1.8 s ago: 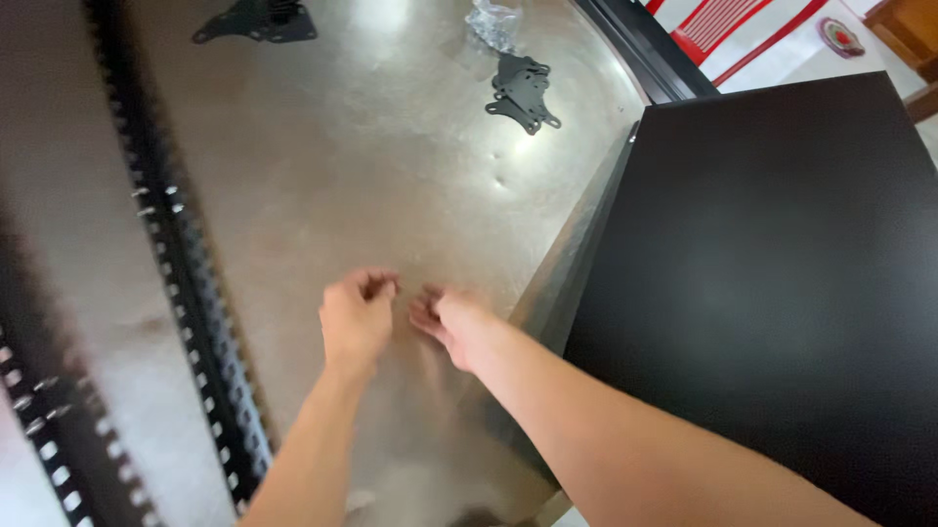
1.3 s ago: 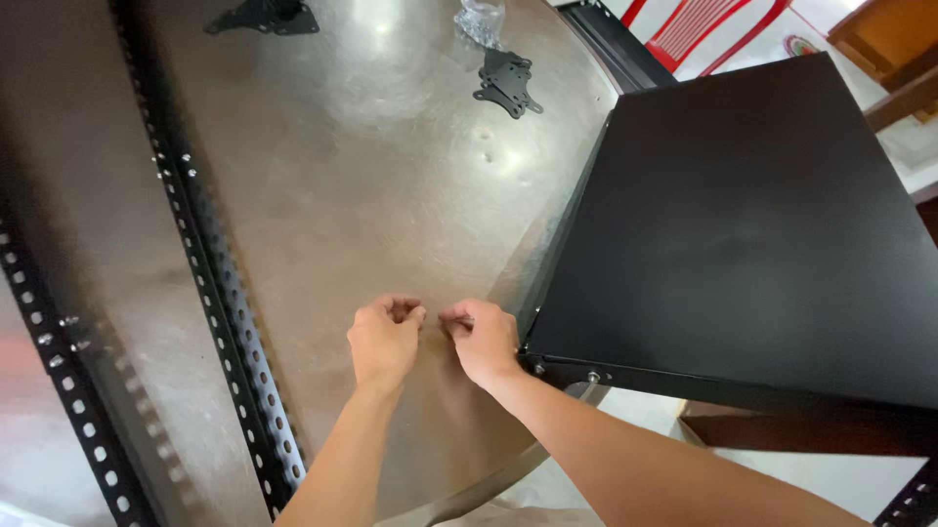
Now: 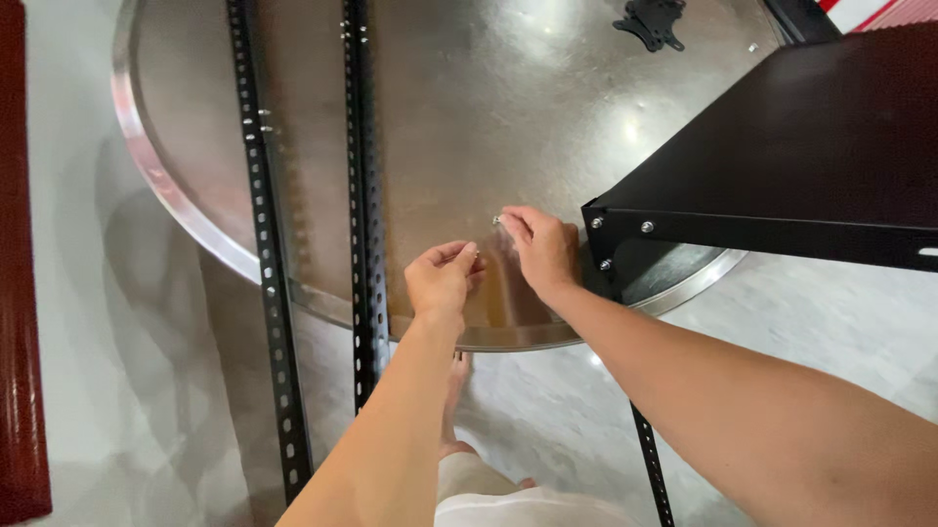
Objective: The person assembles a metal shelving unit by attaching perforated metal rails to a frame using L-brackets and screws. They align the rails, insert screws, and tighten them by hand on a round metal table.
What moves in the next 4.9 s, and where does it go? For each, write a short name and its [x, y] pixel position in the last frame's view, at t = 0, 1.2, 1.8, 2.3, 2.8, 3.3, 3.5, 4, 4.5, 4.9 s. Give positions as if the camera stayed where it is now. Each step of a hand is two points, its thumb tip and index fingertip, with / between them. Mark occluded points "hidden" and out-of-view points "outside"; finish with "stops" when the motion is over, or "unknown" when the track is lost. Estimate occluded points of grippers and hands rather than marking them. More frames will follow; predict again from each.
left hand: [470, 247]/[468, 245] [930, 247]/[901, 219] outside outside outside outside outside outside outside outside
right hand: [506, 217]/[509, 212] outside outside outside outside outside outside outside outside outside

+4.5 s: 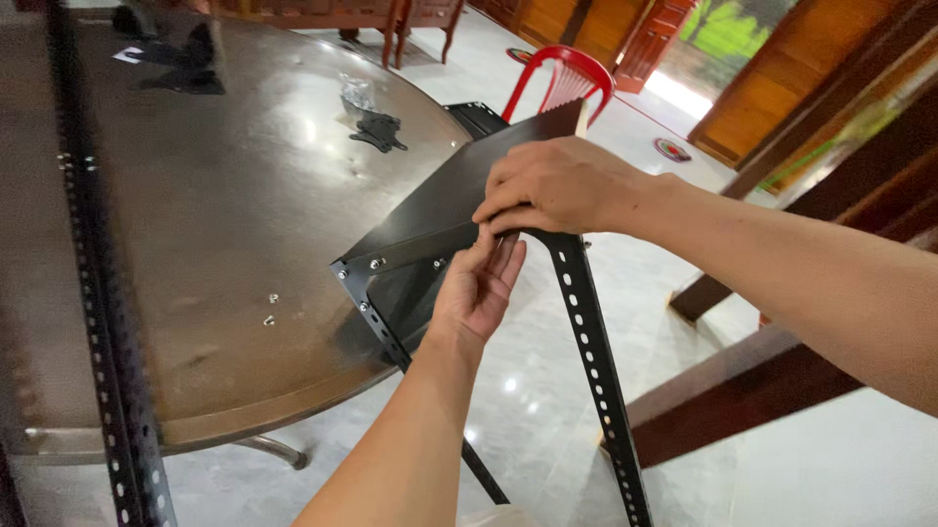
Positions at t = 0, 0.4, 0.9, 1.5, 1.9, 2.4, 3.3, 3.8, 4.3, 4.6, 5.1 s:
small silver nut: hidden hidden hidden hidden hidden [517, 235] [510, 238] [504, 239] [492, 236] stops
left hand: [482, 228]/[495, 222] [477, 233]/[490, 230] [478, 237]/[484, 226] [476, 231]/[486, 224] [474, 230]/[485, 227] [475, 230]/[489, 226] [476, 229]/[492, 229] [472, 230]/[487, 231] [464, 229]/[483, 234] stops
right hand: [496, 233]/[488, 224] [507, 244]/[499, 235] [510, 253]/[514, 238] [511, 254]/[515, 234] [511, 248]/[513, 230] [519, 252]/[535, 236] [520, 253]/[519, 233] [514, 259]/[522, 236] [495, 252]/[505, 237] [492, 246]/[494, 227] [493, 243]/[504, 229]

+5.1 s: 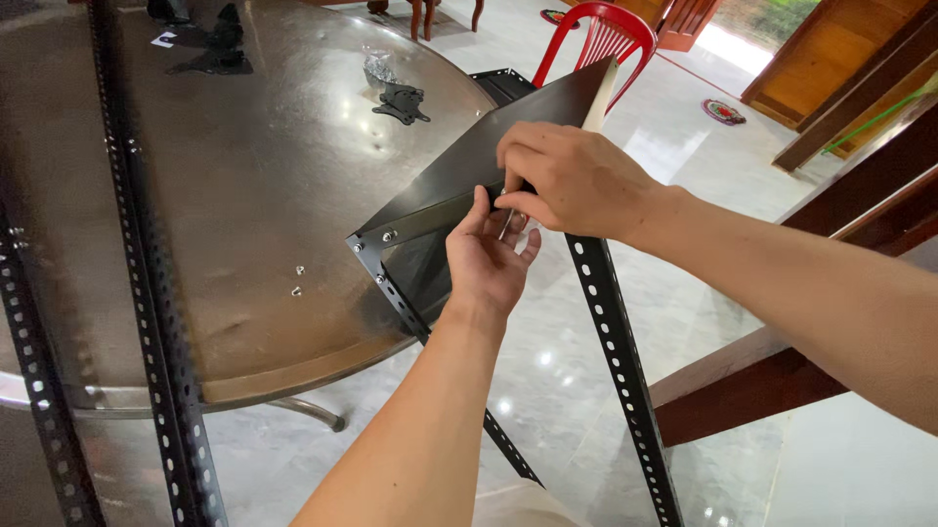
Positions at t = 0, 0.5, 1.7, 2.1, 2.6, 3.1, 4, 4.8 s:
left hand: [477, 187]/[499, 196] [474, 187]/[497, 194] [474, 200]/[497, 207] [475, 201]/[494, 206] [478, 197]/[497, 206] [480, 194]/[497, 205] [314, 276]/[305, 259] [299, 254]/[291, 252]
right hand: [509, 200]/[520, 186] [494, 199]/[507, 190] [495, 199]/[498, 187] [496, 200]/[503, 188] [505, 197]/[515, 188] [501, 196]/[510, 186] [338, 317]/[338, 297] [374, 320]/[371, 324]

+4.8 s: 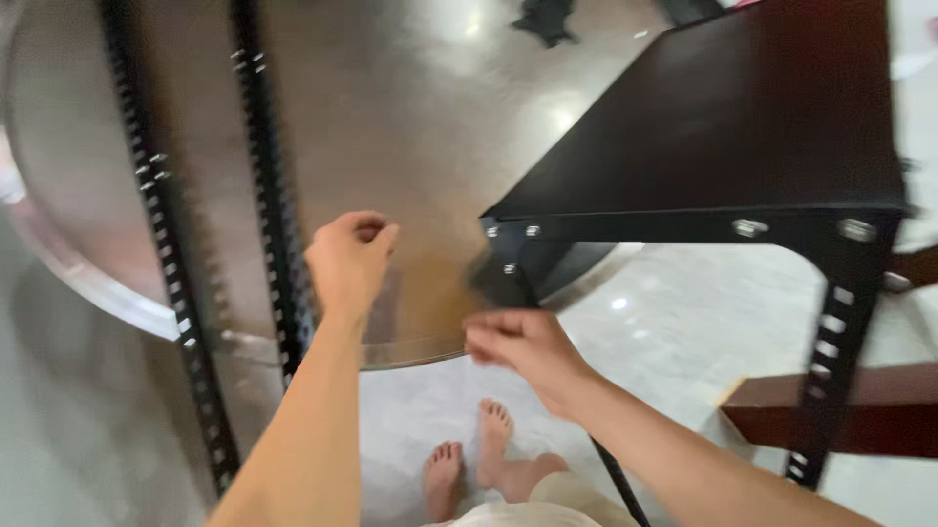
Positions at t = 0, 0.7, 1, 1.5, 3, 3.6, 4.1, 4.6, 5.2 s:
small silver bolt: hidden hidden hidden hidden hidden hidden [827, 255] [858, 284] [828, 255]
left hand: [390, 231]/[380, 225] [801, 341]/[784, 325] [759, 331]/[749, 314] [937, 324]/[860, 327] [866, 337]/[829, 332] [847, 307]/[818, 295] [859, 300]/[832, 278] [852, 311]/[842, 297] [893, 312]/[866, 294]
right hand: [475, 331]/[467, 328] outside outside/[936, 294] outside [827, 271]/[785, 275] [807, 255]/[770, 254] [839, 255]/[792, 254] [867, 291]/[814, 275] [845, 254]/[778, 271]

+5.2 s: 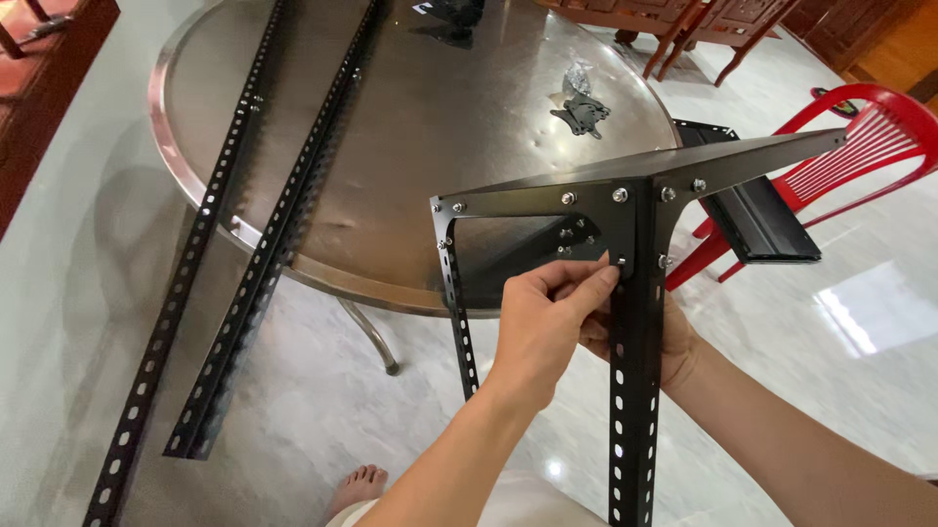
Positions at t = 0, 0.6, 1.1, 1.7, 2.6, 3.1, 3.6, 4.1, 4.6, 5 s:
small silver bolt: [621, 262] [624, 265] [615, 264] [610, 267] [610, 309] [598, 289] [601, 288] hidden hidden hidden
small silver nut: hidden hidden hidden hidden hidden hidden [609, 303] [597, 297] [586, 290] [578, 286]
left hand: [608, 269]/[612, 270] [608, 272]/[613, 271] [610, 269]/[609, 274] [601, 275]/[608, 268] [596, 272]/[596, 303] [556, 264]/[585, 276] [586, 271]/[581, 287] [595, 271]/[598, 296] [593, 265]/[593, 300] [595, 259]/[592, 298]
right hand: [637, 268]/[596, 276] [624, 277]/[601, 280] [605, 268]/[580, 283] [620, 264]/[584, 263] [552, 344]/[590, 327] [543, 312]/[547, 301] [602, 302]/[624, 299] [587, 289]/[600, 285] [589, 301]/[592, 283] [585, 294]/[593, 283]

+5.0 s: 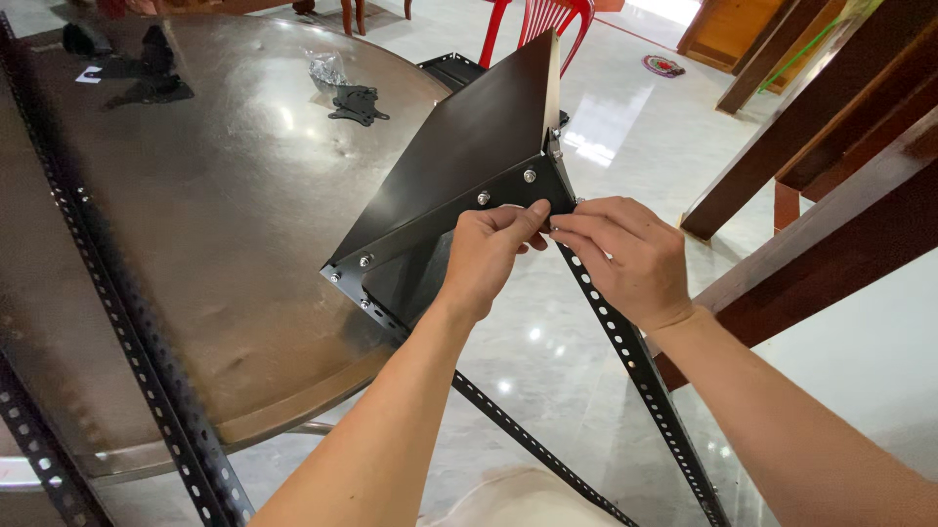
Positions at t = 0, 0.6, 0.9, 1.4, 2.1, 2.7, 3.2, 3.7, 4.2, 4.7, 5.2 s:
right hand: [560, 230]/[563, 218] [551, 235]/[565, 222] [549, 233]/[567, 224] [552, 236]/[562, 223] [561, 232]/[559, 217] [563, 238]/[562, 223] [550, 236]/[575, 229] [552, 238]/[560, 223] [548, 233]/[565, 222] [556, 236]/[572, 230] [561, 247]/[577, 243]

